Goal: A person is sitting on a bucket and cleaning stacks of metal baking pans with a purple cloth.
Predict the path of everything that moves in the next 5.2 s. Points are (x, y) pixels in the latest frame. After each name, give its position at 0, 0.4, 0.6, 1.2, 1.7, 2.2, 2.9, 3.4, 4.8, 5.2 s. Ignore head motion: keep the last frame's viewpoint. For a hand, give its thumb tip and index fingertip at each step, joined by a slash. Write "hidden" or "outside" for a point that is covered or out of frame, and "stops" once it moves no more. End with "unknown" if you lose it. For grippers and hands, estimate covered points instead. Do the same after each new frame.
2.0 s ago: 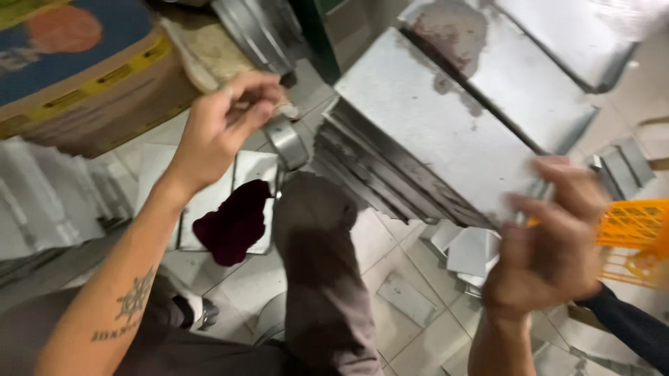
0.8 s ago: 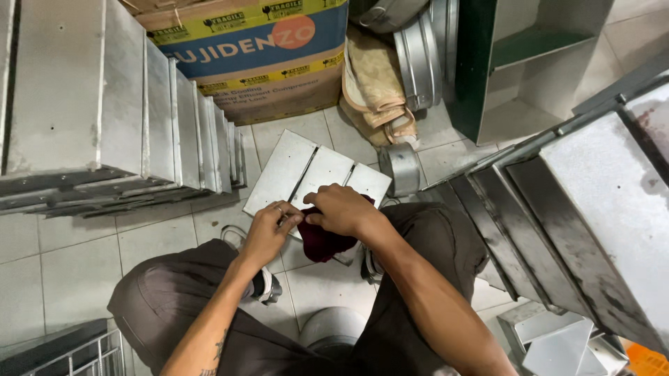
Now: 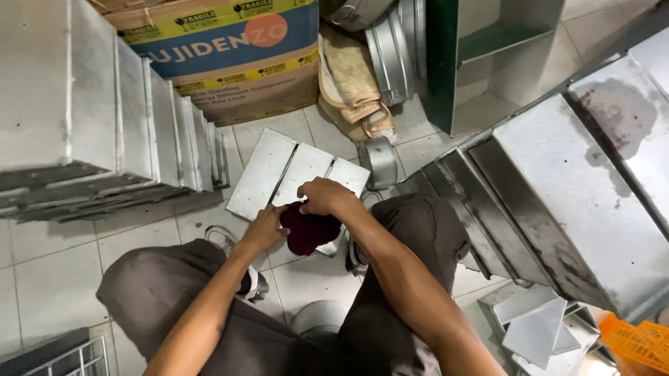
purple cloth: (309, 229) (315, 224) (303, 194) (303, 194) (312, 188) (320, 212) (324, 180) (316, 176) (332, 197) (336, 220)
left hand: (290, 230)/(286, 209) (311, 217)/(308, 209) (280, 176)/(279, 174) (273, 206)/(264, 188) (293, 224)/(259, 191) (297, 230)/(265, 192) stops
right hand: (303, 211)/(302, 198) (320, 223)/(311, 188) (302, 201)/(299, 183) (317, 190)/(318, 169) (306, 212)/(296, 185) (306, 222)/(302, 214) (309, 164)/(307, 157) (294, 167)/(295, 161) (327, 189)/(330, 188) (321, 225)/(323, 216)

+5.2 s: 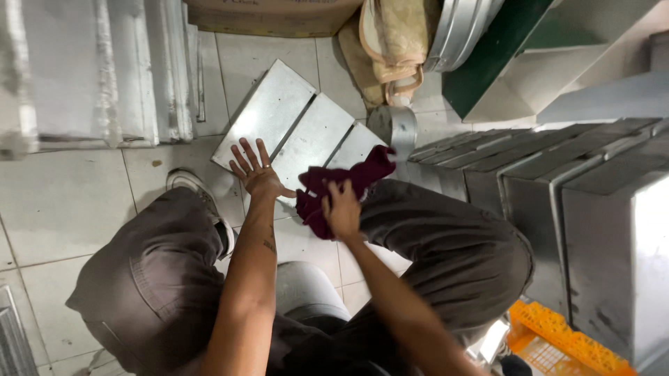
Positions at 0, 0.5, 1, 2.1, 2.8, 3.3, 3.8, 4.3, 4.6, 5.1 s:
purple cloth: (337, 190) (321, 204) (329, 200) (325, 222) (312, 216) (310, 218) (335, 202) (315, 212) (321, 222) (355, 218)
right hand: (325, 197)/(327, 186) (322, 209)/(329, 197) (329, 206)/(332, 192) (331, 228)/(319, 219) (309, 213)/(302, 205) (315, 210)/(307, 203) (350, 175)/(349, 166) (310, 209)/(310, 204) (325, 220)/(319, 211) (349, 217)/(353, 204)

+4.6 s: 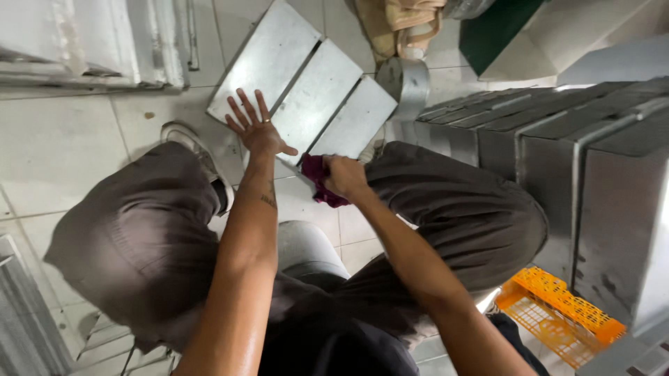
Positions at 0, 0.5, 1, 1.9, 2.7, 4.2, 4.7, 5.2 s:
purple cloth: (324, 180) (360, 175) (330, 183) (329, 170) (341, 172) (320, 148) (334, 161) (333, 165)
left hand: (294, 153)/(255, 91) (296, 154)/(257, 92) (296, 154)/(255, 91) (295, 153)/(255, 90) (229, 110)/(207, 109) (257, 142)/(261, 142) (269, 146)/(263, 143) (273, 146)/(250, 138)
right hand: (327, 177)/(322, 168) (354, 173)/(358, 161) (330, 187)/(328, 177) (317, 178)/(316, 168) (332, 179)/(330, 147) (284, 159)/(274, 151) (314, 178)/(315, 145) (339, 176)/(342, 143)

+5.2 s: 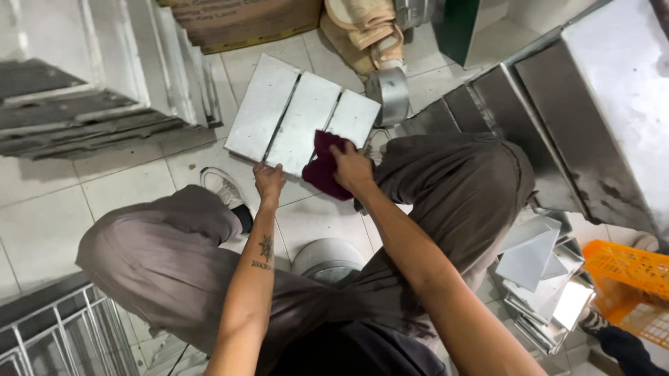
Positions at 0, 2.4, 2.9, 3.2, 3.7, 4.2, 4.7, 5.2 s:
purple cloth: (328, 165) (258, 34) (343, 55) (357, 40) (335, 40) (321, 38) (335, 26) (345, 47)
left hand: (280, 165)/(263, 165) outside (319, 106)/(311, 108) (309, 96)/(317, 91) (255, 92)/(263, 91) (179, 39)/(190, 40) (194, 69)/(195, 75) (192, 48)/(213, 52)
right hand: (335, 173)/(331, 146) (287, 72)/(315, 76) (372, 9)/(365, 28) (382, 10)/(377, 5) (389, 6)/outside outside/(443, 25) outside outside/(463, 0)

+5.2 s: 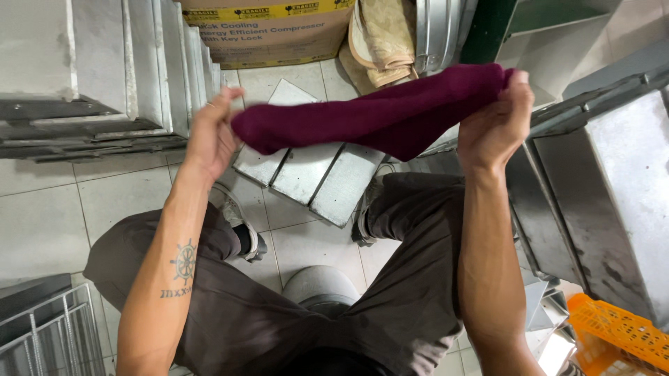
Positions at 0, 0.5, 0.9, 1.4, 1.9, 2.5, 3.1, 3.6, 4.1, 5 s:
purple cloth: (376, 115) (375, 118) (383, 120) (373, 119) (354, 113) (317, 131) (306, 115) (307, 133) (323, 104) (317, 129)
left hand: (224, 90)/(243, 94) (256, 121)/(262, 101) (244, 122)/(251, 103) (214, 109)/(213, 99) (206, 107)/(215, 101) (313, 102)/(314, 101) (308, 106)/(306, 100) (256, 80)/(257, 83) (267, 106)/(275, 104) (260, 114)/(263, 115)
right hand: (518, 79)/(495, 97) (534, 61)/(518, 77) (506, 78)/(509, 103) (541, 84)/(532, 98) (508, 91)/(513, 98) (338, 117)/(340, 111) (336, 120)/(326, 126) (336, 135)/(341, 122) (361, 130)/(368, 114) (379, 120)/(382, 107)

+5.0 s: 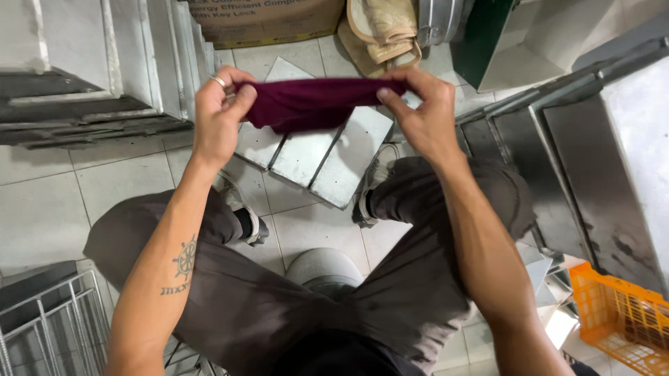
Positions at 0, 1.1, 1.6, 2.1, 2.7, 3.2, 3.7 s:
purple cloth: (314, 102) (305, 70) (329, 161) (327, 164) (318, 160) (336, 161) (316, 158)
left hand: (253, 89)/(256, 90) (294, 50)/(294, 40) (335, 201)/(334, 179) (308, 149)/(304, 119) (292, 151)/(285, 129) (316, 153)/(322, 140) (280, 142)/(271, 112)
right hand: (379, 91)/(382, 77) (332, 50)/(332, 43) (350, 183)/(356, 183) (337, 135)/(331, 125) (332, 191)/(320, 163) (336, 140)/(354, 105) (320, 152)/(328, 104)

